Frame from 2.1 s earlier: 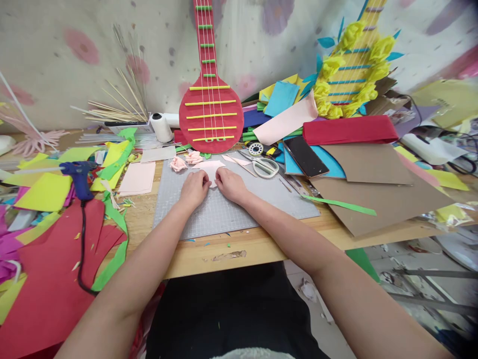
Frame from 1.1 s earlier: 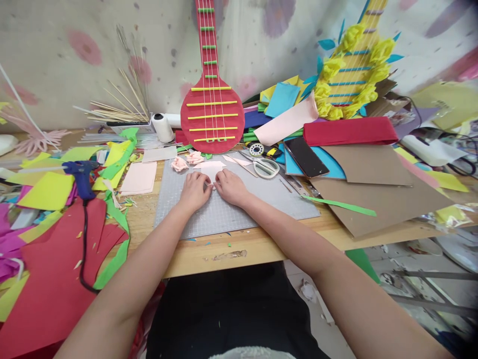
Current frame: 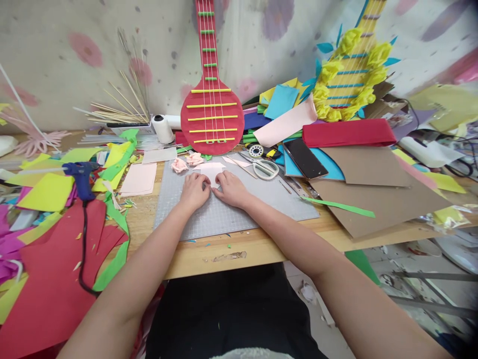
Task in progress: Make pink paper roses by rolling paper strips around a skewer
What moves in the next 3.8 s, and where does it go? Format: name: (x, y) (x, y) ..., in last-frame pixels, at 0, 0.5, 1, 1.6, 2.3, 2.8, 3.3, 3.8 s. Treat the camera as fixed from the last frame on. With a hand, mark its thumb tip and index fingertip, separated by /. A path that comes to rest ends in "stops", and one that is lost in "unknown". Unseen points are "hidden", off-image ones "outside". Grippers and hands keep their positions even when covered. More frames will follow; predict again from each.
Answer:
pale pink paper piece: (212, 177) (210, 178) (213, 176) (219, 177) (216, 178) (214, 178) (217, 178) (224, 179)
left hand: (208, 185)/(210, 185) (201, 182)/(207, 180) (210, 190)/(218, 182) (215, 188)/(217, 181) (210, 182)/(212, 175) (204, 186)/(207, 180) (211, 183)/(214, 178) (217, 175)/(221, 165)
right hand: (213, 188)/(216, 183) (213, 189)/(216, 182) (216, 186)/(216, 182) (226, 178)/(224, 174) (230, 175)/(227, 171) (237, 174)/(233, 168) (239, 171)/(236, 167) (226, 179)/(226, 176)

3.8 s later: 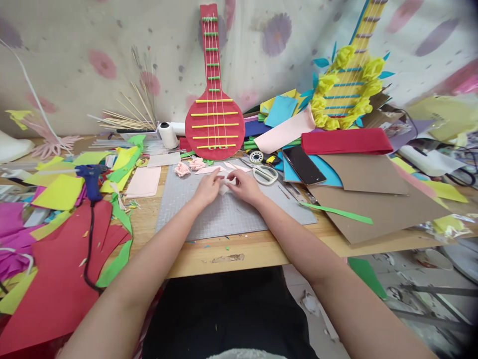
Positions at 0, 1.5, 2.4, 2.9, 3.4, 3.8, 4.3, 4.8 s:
left hand: (218, 179)/(223, 169) (208, 194)/(220, 180) (212, 195)/(224, 191) (212, 193)/(225, 192) (212, 194)/(225, 192) (209, 194)/(224, 185) (207, 193)/(217, 175) (213, 193)/(219, 177)
right hand: (226, 183)/(227, 180) (228, 189)/(224, 186) (227, 185)/(225, 179) (230, 182)/(224, 177) (230, 183)/(225, 175) (237, 182)/(228, 176) (230, 185)/(229, 177) (231, 184)/(225, 178)

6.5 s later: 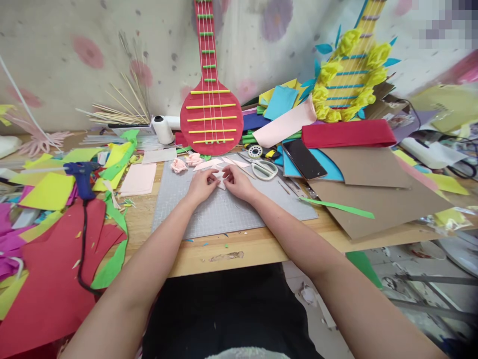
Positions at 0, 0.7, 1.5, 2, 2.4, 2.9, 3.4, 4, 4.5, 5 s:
left hand: (219, 181)/(220, 173) (219, 183)/(220, 178) (223, 187)/(220, 184) (220, 186)/(219, 183) (210, 185)/(219, 183) (206, 188)/(215, 173) (214, 190)/(216, 168) (211, 185)/(215, 175) (212, 181)/(211, 173) (212, 183)/(207, 171)
right hand: (226, 182)/(223, 173) (227, 183)/(220, 178) (229, 184)/(220, 181) (224, 184)/(219, 180) (223, 186)/(218, 180) (222, 190)/(216, 180) (233, 178)/(223, 172) stops

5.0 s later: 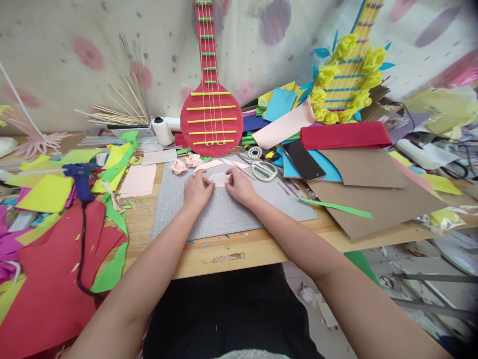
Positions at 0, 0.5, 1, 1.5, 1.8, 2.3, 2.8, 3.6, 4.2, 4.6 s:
left hand: (212, 184)/(208, 172) (211, 183)/(208, 173) (215, 184)/(216, 184) (208, 186)/(216, 185) (208, 186)/(214, 181) (200, 173)/(201, 166) (229, 182)/(232, 173) (211, 164)/(214, 159) (208, 184)/(207, 173) (210, 185)/(212, 177)
right hand: (228, 184)/(225, 176) (229, 183)/(227, 181) (226, 183)/(224, 182) (230, 183)/(225, 182) (232, 184)/(225, 179) (238, 178)/(234, 173) (245, 174)/(241, 166) (242, 171)/(239, 164) (230, 178)/(225, 179) (230, 183)/(227, 178)

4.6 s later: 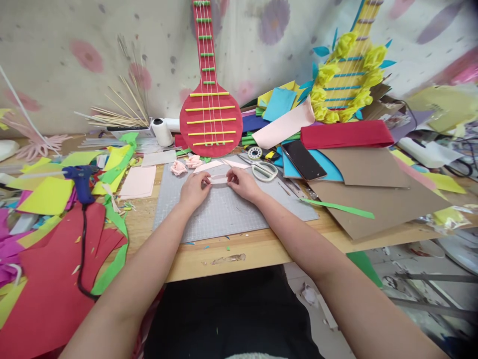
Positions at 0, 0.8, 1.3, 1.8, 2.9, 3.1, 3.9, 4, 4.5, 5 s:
left hand: (210, 186)/(212, 178) (210, 181)/(209, 177) (209, 183)/(209, 176) (214, 181)/(214, 183) (206, 176)/(206, 172) (211, 175)/(210, 174) (216, 181)/(215, 175) (215, 183)/(217, 178) (218, 187)/(222, 186) (216, 185)/(218, 181)
right hand: (230, 183)/(227, 178) (227, 179)/(227, 173) (226, 179)/(227, 177) (225, 179)/(227, 176) (235, 174)/(232, 172) (231, 173)/(229, 170) (230, 178)/(224, 175) stops

